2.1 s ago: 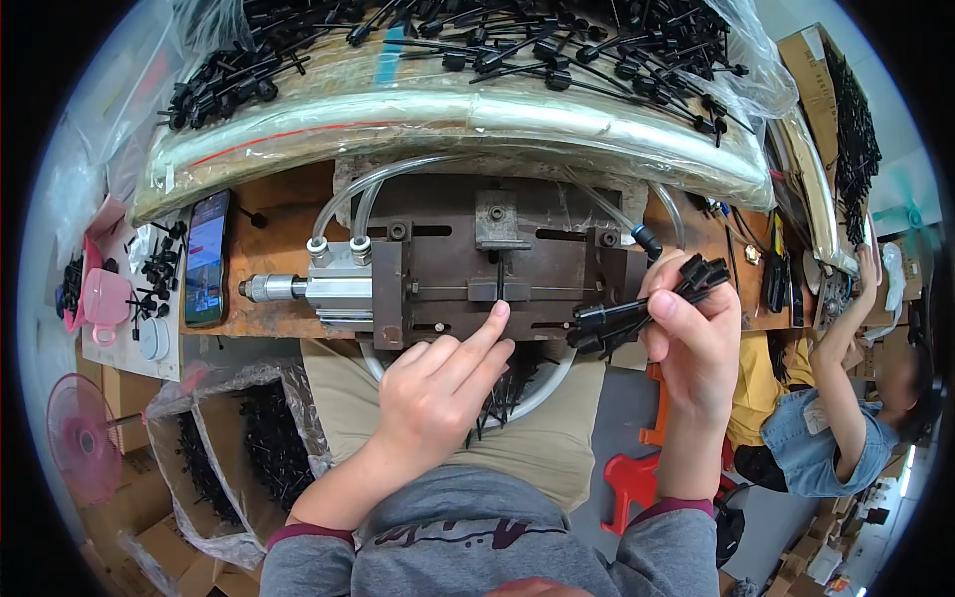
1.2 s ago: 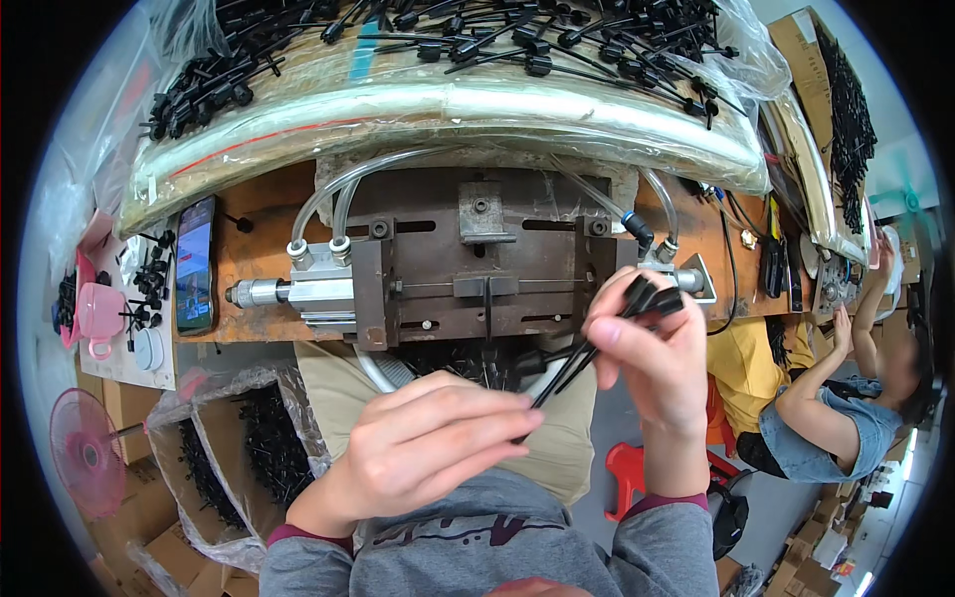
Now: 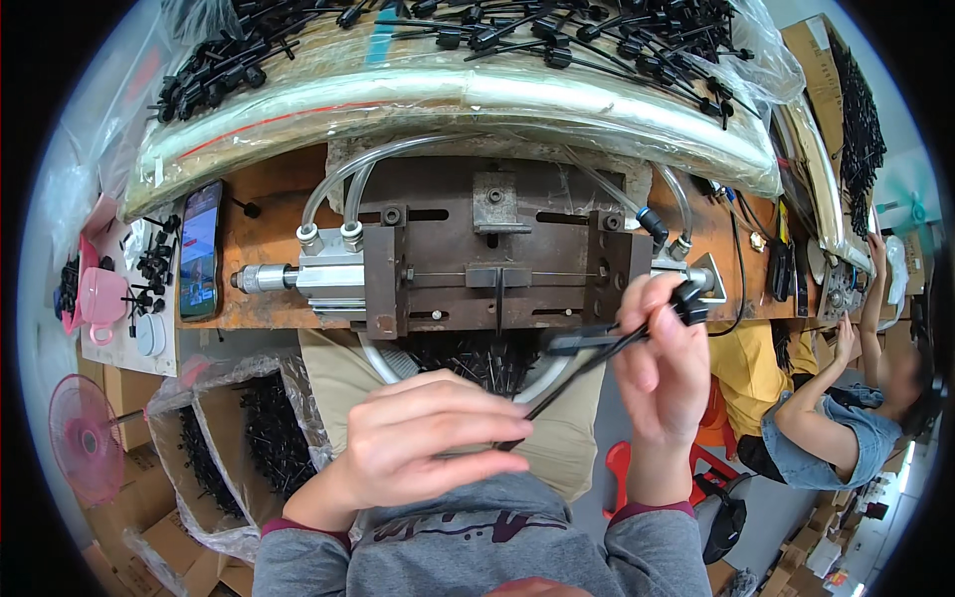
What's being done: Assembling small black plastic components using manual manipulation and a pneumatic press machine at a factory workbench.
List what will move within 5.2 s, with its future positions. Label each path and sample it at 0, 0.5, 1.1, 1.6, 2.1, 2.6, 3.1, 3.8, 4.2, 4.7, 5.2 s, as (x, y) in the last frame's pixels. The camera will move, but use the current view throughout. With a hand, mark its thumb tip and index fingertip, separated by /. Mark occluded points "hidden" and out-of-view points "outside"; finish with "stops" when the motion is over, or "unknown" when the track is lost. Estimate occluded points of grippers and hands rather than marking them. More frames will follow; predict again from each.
bunch of black plastic stems: (634, 331) (640, 340) (609, 352) (666, 330) hidden hidden hidden hidden hidden hidden hidden
black plastic stem with cap: (561, 388) (498, 279) (496, 293) hidden hidden hidden hidden hidden hidden hidden hidden
black plastic stem with cap: hidden hidden (565, 388) (500, 280) (499, 293) hidden hidden hidden hidden hidden hidden
black plastic stem with cap: hidden hidden hidden hidden (568, 371) (500, 282) (500, 279) hidden hidden hidden hidden
black plastic stem with cap: hidden hidden hidden hidden (612, 380) (610, 359) (578, 333) (500, 275) (496, 287) hidden hidden
white round mesh basket: (470, 367) (470, 367) (470, 367) (470, 367) (470, 367) (470, 367) (470, 367) (470, 367) (470, 367) (485, 351) (483, 345)
left hand: (519, 467)/(517, 418) (495, 359)/(495, 337) (539, 443)/(544, 398) (495, 363)/(497, 339) (533, 427)/(537, 390) (485, 367)/(491, 344) (485, 359)/(497, 333) (470, 442)/(482, 425) (429, 376)/(425, 360) (358, 311)/(348, 293) (355, 315)/(340, 283)
right hand: (661, 315)/(652, 300) (648, 343)/(654, 314) (619, 340)/(615, 325) (634, 337)/(655, 313) (559, 372)/(559, 369) (528, 419)/(585, 350) (535, 394)/(562, 369) (503, 351)/(504, 333) (501, 354)/(501, 331) (501, 384)/(493, 361) (470, 370)/(449, 341)

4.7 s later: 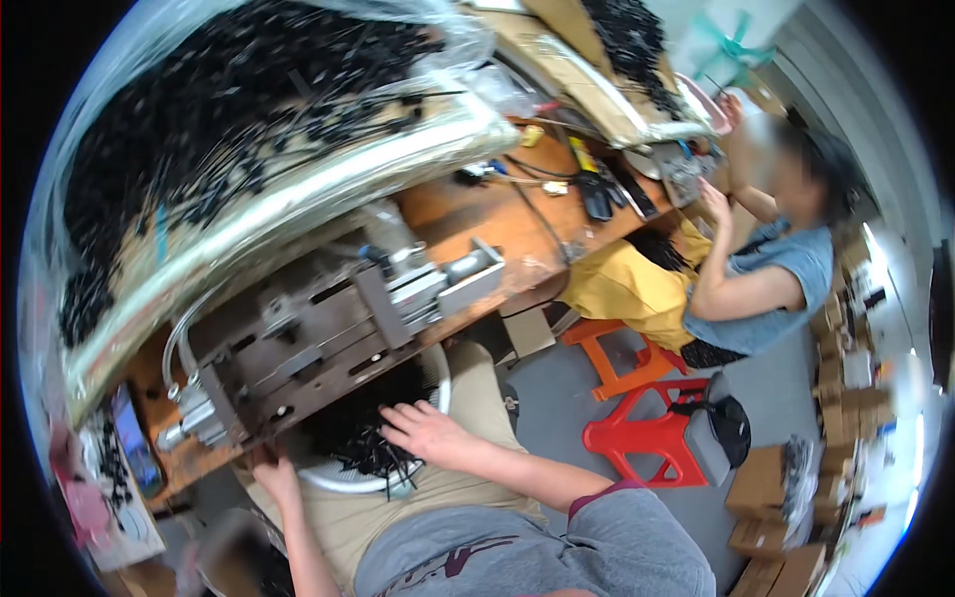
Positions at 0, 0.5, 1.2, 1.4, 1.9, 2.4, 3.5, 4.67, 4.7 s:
left hand: (276, 441)/(262, 430) (280, 446)/(254, 426) (302, 470)/(267, 451) (303, 470)/(265, 451) (302, 471)/(263, 449) (300, 469)/(262, 444) (294, 473)/(271, 455) (298, 473)/(272, 443) (297, 475)/(272, 445)
right hand: (408, 442)/(390, 428) (387, 444)/(353, 430) (357, 454)/(323, 408) (361, 453)/(328, 410) (383, 468)/(337, 420) (384, 473)/(334, 427) (372, 477)/(353, 463) (366, 533)/(354, 514) (364, 538)/(353, 518)

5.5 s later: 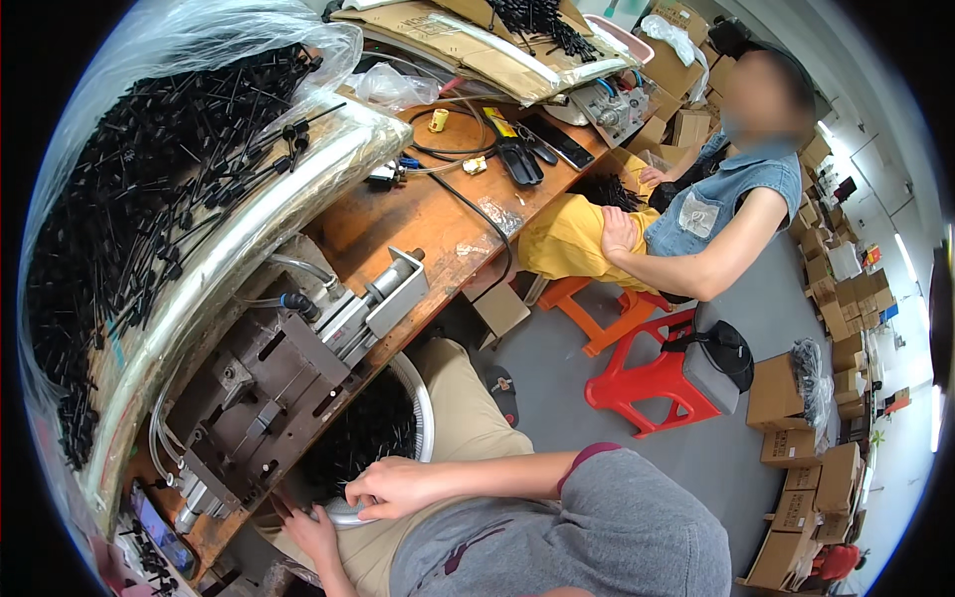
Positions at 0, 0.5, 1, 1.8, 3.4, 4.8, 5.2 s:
white round mesh basket: (366, 436) (367, 439) (348, 454) (307, 486) stops
left hand: (319, 514)/(287, 500) (331, 520)/(299, 505) (357, 530)/(329, 510) (397, 507)/(373, 484) (373, 527)/(345, 514) stops
right hand: (365, 519)/(359, 504) (372, 521)/(377, 508) (380, 513)/(366, 508) (209, 214)/(209, 199) (302, 399)/(301, 418) (310, 424)/(304, 434) (314, 441)/(307, 448)

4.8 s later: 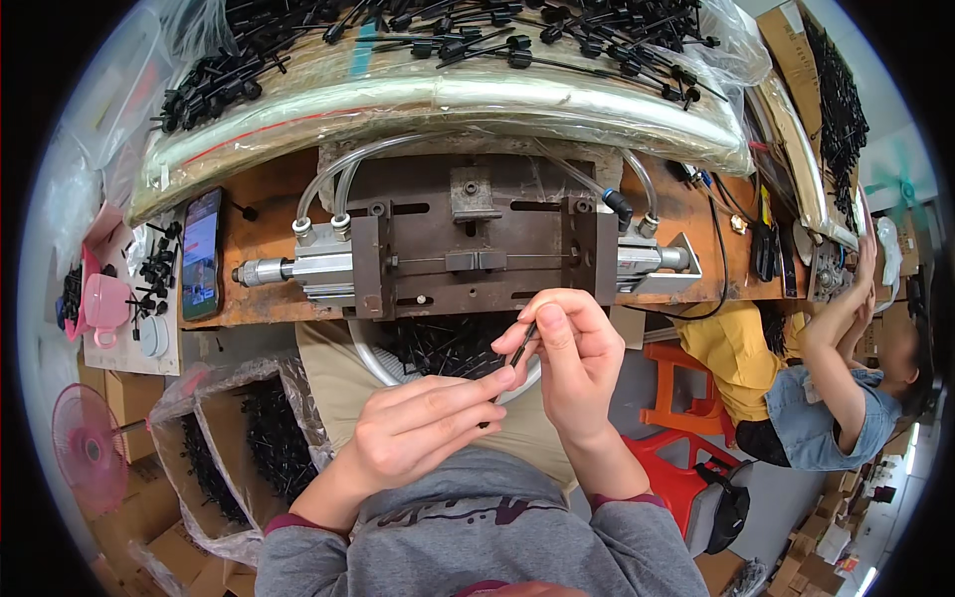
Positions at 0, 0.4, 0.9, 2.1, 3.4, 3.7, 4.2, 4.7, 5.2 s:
black plastic stem with cap: (512, 363) (508, 365) (480, 296) hidden hidden hidden hidden hidden hidden
bunch of black plastic stems: hidden hidden hidden (461, 43) (456, 31) outside outside outside (579, 31)
left hand: (488, 430)/(491, 405) (485, 432)/(489, 406) (481, 377)/(479, 346) (498, 414)/(498, 387) (516, 455)/(532, 400) (512, 455)/(525, 400) (516, 461)/(518, 378) (479, 465)/(482, 389) (476, 362)/(445, 302)
right hand: (548, 312)/(523, 312) (536, 329)/(513, 326) (508, 334)/(496, 323) (488, 40)/(454, 2) (467, 49)/(470, 23) outside outside outside outside/(580, 5)

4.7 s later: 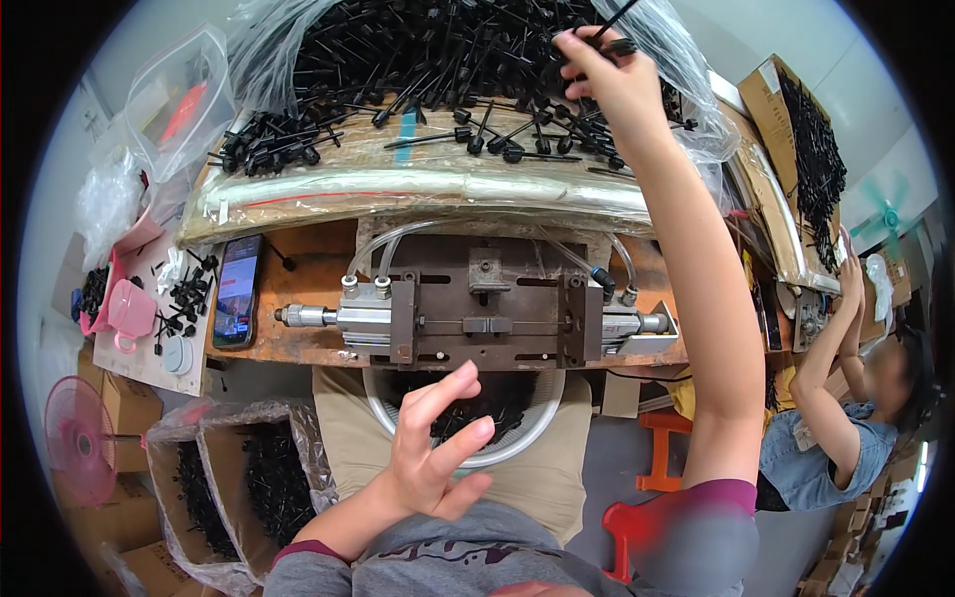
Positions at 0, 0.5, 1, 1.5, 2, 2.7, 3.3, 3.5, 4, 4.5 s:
bunch of black plastic stems: (594, 48) (575, 140) (542, 362) (585, 382) (558, 414) (550, 407) (603, 414) (590, 385) (606, 363) hidden
black plastic stem with cap: hidden hidden (507, 385) (491, 341) (492, 329) hidden hidden hidden hidden hidden
black plastic stem with cap: hidden hidden hidden hidden hidden (495, 349) (491, 324) (487, 336) hidden hidden
black plastic stem with cap: hidden hidden hidden hidden hidden hidden hidden (547, 413) (491, 329) (490, 331)
left hand: (487, 484)/(494, 418) (487, 402)/(469, 347) (490, 425)/(497, 391) (481, 407)/(486, 382) (484, 391)/(489, 368) (494, 414)/(496, 385) (496, 399)/(497, 369) (532, 488)/(535, 436) (488, 393)/(492, 371) (500, 411)/(503, 376)
right hand: (562, 41)/(569, 41) (591, 98)/(577, 117) (535, 342)/(518, 349) (599, 362)/(582, 361) (566, 388)/(552, 389) (538, 411)/(530, 380) (559, 438)/(594, 416) (542, 419)/(548, 400) (609, 404)/(621, 387) (605, 369)/(586, 366)

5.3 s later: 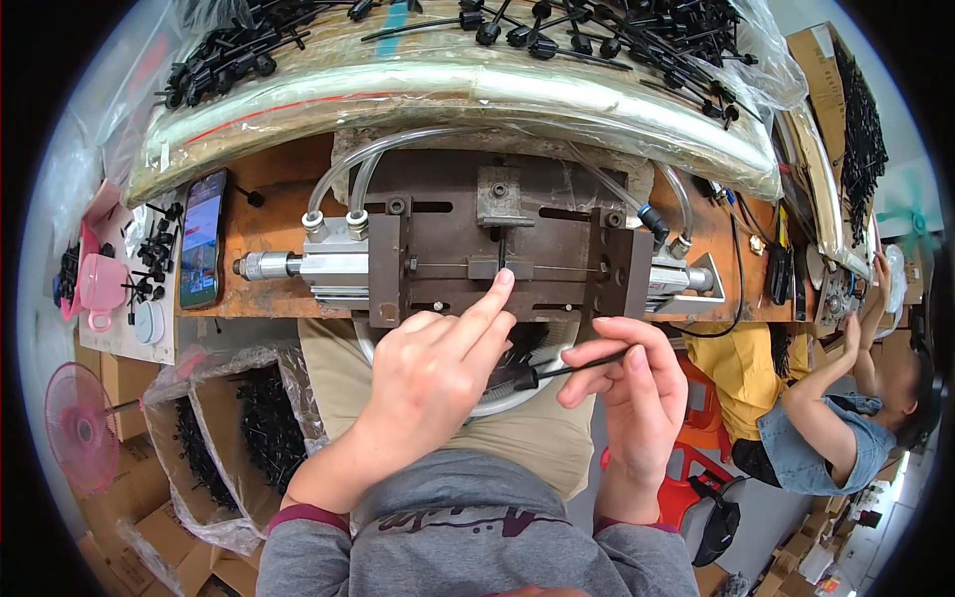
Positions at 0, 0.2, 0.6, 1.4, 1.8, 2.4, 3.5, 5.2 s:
black plastic stem with cap: (575, 367) (566, 376) (561, 383) (557, 374) hidden hidden hidden hidden
bunch of black plastic stems: hidden hidden hidden hidden hidden hidden (501, 21) (618, 288)
left hand: (496, 349)/(499, 324) (496, 349)/(496, 321) (516, 447)/(536, 418) (492, 450)/(521, 420) (434, 464)/(433, 448) (391, 429)/(374, 413) (471, 425)/(476, 395) (493, 409)/(512, 370)
right hand: (633, 351)/(603, 324) (623, 343)/(602, 341) (605, 341)/(578, 342) (587, 352)/(552, 348) (723, 273)/(661, 183) (358, 390)/(344, 374) (557, 28)/outside (617, 294)/(617, 261)

